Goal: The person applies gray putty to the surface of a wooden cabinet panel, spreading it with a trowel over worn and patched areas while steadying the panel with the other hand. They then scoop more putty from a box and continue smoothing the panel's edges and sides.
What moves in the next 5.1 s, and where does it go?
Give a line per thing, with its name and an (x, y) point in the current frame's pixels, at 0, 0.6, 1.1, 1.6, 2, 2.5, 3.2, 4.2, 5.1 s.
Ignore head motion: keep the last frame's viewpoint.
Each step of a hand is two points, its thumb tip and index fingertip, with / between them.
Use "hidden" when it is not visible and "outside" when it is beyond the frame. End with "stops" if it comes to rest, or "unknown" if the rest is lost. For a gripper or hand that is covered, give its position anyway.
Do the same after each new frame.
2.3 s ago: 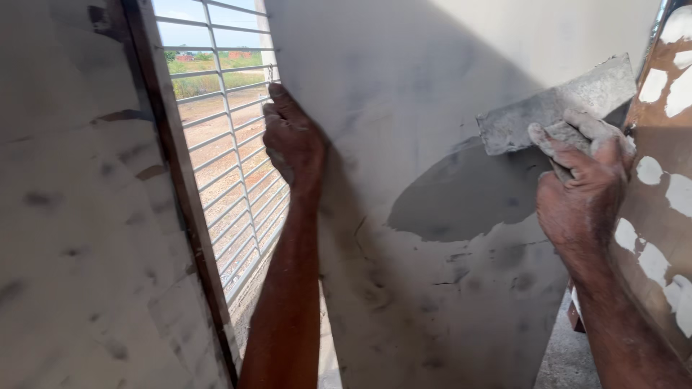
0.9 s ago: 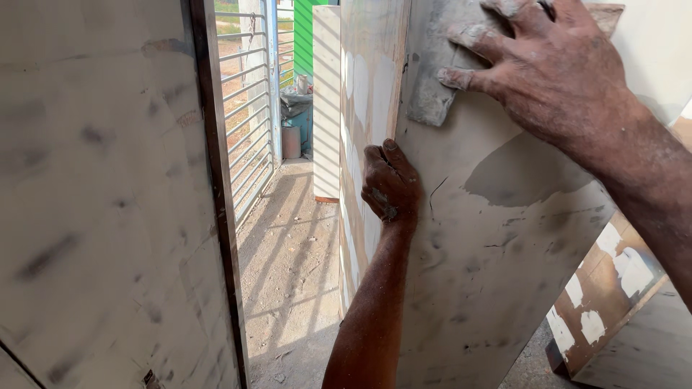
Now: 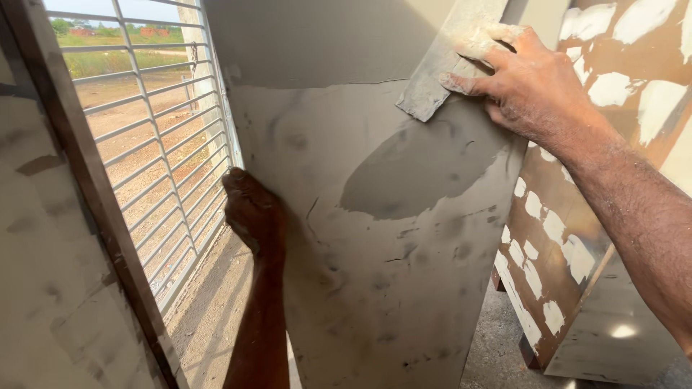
putty-covered metal trowel blades: (456, 52) (558, 50) (468, 159) (258, 62) (321, 61) (494, 42) (544, 157) (464, 164) (498, 110)
left hand: (233, 173)/(253, 182) (222, 174)/(240, 185) (243, 171)/(262, 190) (263, 167)/(280, 193) (254, 172)/(275, 194) (231, 175)/(257, 188) (231, 177)/(255, 187) (235, 178)/(258, 188) (232, 177)/(249, 181)
right hand: (492, 95)/(449, 81) (620, 92)/(584, 63) (490, 208)/(454, 194) (296, 85)/(279, 88) (353, 81)/(333, 84) (540, 63)/(499, 62) (544, 186)/(517, 180) (436, 218)/(441, 169) (504, 100)/(500, 107)

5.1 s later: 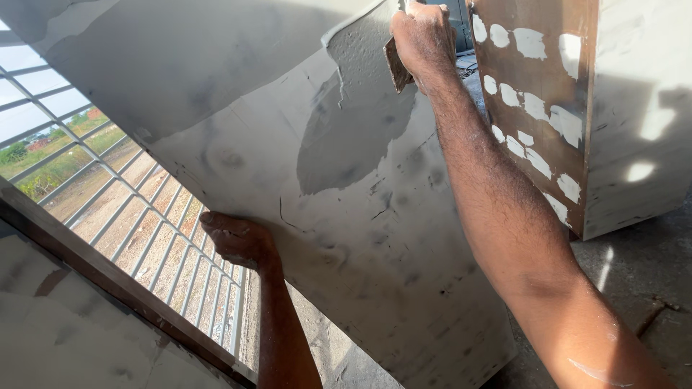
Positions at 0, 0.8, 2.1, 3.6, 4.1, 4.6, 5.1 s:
putty-covered metal trowel blades: (402, 38) (248, 150) (306, 127) (385, 36) (491, 2) (394, 93) (324, 143)
left hand: (201, 216)/(223, 211) (246, 226)/(247, 212) (241, 212)/(270, 221) (229, 225)/(226, 225) (251, 222)/(216, 231) (256, 216)/(221, 227) (245, 229)/(236, 228)
right hand: (401, 27)/(403, 34) (214, 161)/(240, 131) (350, 161)/(321, 171) (434, 48)/(403, 65) (515, 35)/(478, 34) (416, 139)/(390, 122) (321, 206)/(298, 158)

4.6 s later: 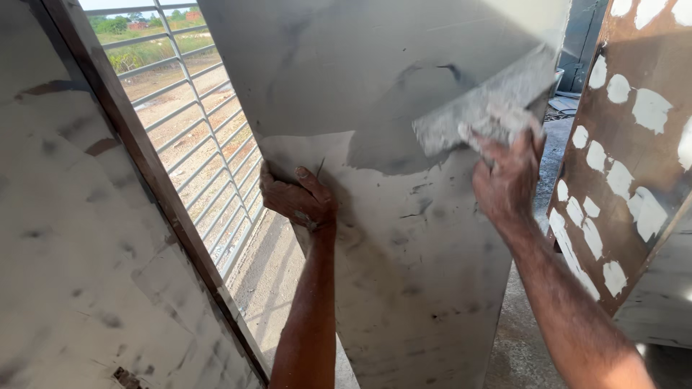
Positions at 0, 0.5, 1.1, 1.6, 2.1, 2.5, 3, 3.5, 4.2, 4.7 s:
putty-covered metal trowel blades: (487, 105) (393, 126) (267, 78) (452, 53) (617, 56) (491, 130) (528, 139) (530, 120) (453, 132) (369, 160)
left hand: (299, 169)/(264, 164) (285, 176)/(276, 171) (282, 171)/(295, 177) (267, 169)/(273, 171) (254, 174)/(261, 176) (266, 177)/(266, 172) (302, 202)/(281, 195) (301, 211)/(296, 206) (296, 226)/(297, 206) (296, 243)/(300, 205)
right hand: (487, 160)/(468, 132) (362, 185)/(362, 130) (308, 113)/(298, 112) (488, 76)/(463, 83) (670, 92)/(621, 70) (480, 173)/(462, 158) (499, 180)/(534, 143) (516, 134)/(525, 113) (415, 158)/(456, 125) (326, 178)/(359, 154)

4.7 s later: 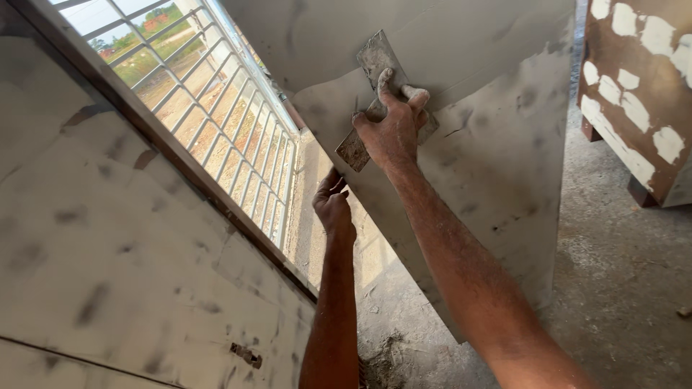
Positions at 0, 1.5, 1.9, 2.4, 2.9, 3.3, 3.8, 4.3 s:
putty-covered metal trowel blades: (394, 89) (380, 106) (326, 112) (381, 82) (517, 5) outside (512, 88) (547, 108)
left hand: (344, 196)/(336, 159) (368, 176)/(359, 173) (368, 177)/(361, 174) (365, 178)/(357, 173) (357, 189)/(347, 187) (350, 192)/(341, 191) (348, 190)/(340, 189) (367, 206)/(359, 201)
right hand: (356, 121)/(381, 87) (418, 150)/(392, 148) (378, 143)/(359, 140) (426, 120)/(416, 113) (547, 43)/(526, 44) outside (503, 123)/(490, 114) (535, 145)/(552, 104)

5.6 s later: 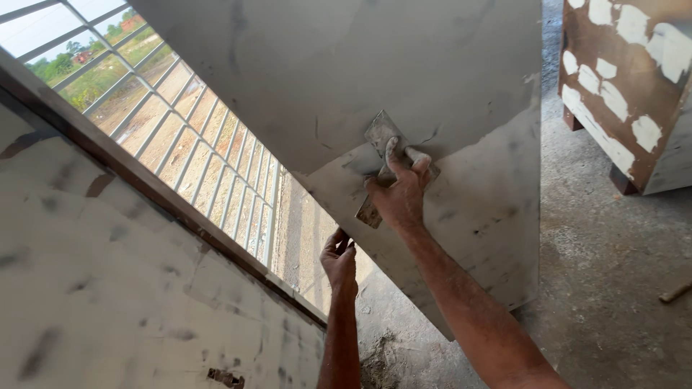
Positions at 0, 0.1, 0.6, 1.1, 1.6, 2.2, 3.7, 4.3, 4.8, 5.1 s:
putty-covered metal trowel blades: (397, 151) (378, 164) (325, 200) (436, 213) (379, 170) (343, 175) (608, 78) (483, 164) (491, 148) (516, 156)
left hand: (355, 242)/(344, 214) (355, 244)/(347, 216) (367, 258)/(355, 224) (364, 255)/(359, 247) (358, 220)/(351, 215) (356, 217)/(349, 211) (425, 225)/(365, 223) (423, 263)/(375, 229) stops
right hand: (369, 181)/(390, 141) (347, 193)/(371, 157) (279, 218)/(309, 196) (472, 221)/(452, 206) (409, 212)/(385, 210) (380, 204)/(362, 194) (616, 111)/(578, 112) (465, 188)/(451, 174) (477, 182)/(492, 144) (503, 186)/(510, 167)

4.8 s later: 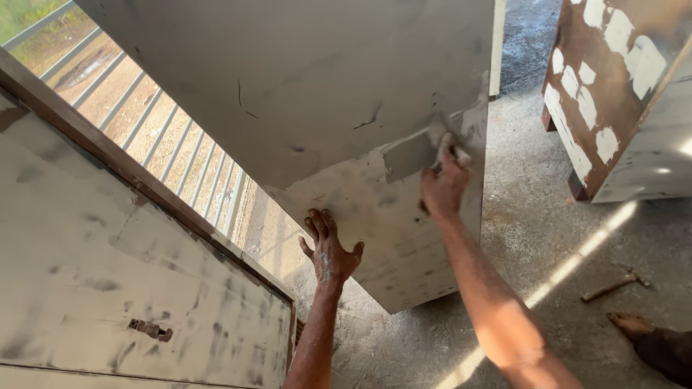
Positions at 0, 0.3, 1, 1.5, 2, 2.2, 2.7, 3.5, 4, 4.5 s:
putty-covered metal trowel blades: (447, 140) (469, 152) (435, 143) (363, 181) (307, 206) (293, 216) (451, 194) (381, 153) (284, 212) (423, 215)
left hand: (365, 242)/(322, 204) (360, 240)/(322, 206) (226, 159)/(245, 153) (229, 156)/(227, 195) (233, 148)/(262, 153) (233, 147)/(258, 145) (232, 148)/(249, 149) (227, 148)/(252, 144) (217, 143)/(257, 134) (242, 191)/(271, 176)
right hand: (427, 172)/(449, 136) (451, 180)/(463, 162) (408, 165)/(424, 147) (333, 198)/(357, 179) (261, 210)/(293, 199) (255, 227)/(278, 210) (434, 196)/(456, 186) (370, 181)/(381, 172) (278, 236)/(290, 211) (412, 236)/(409, 206)

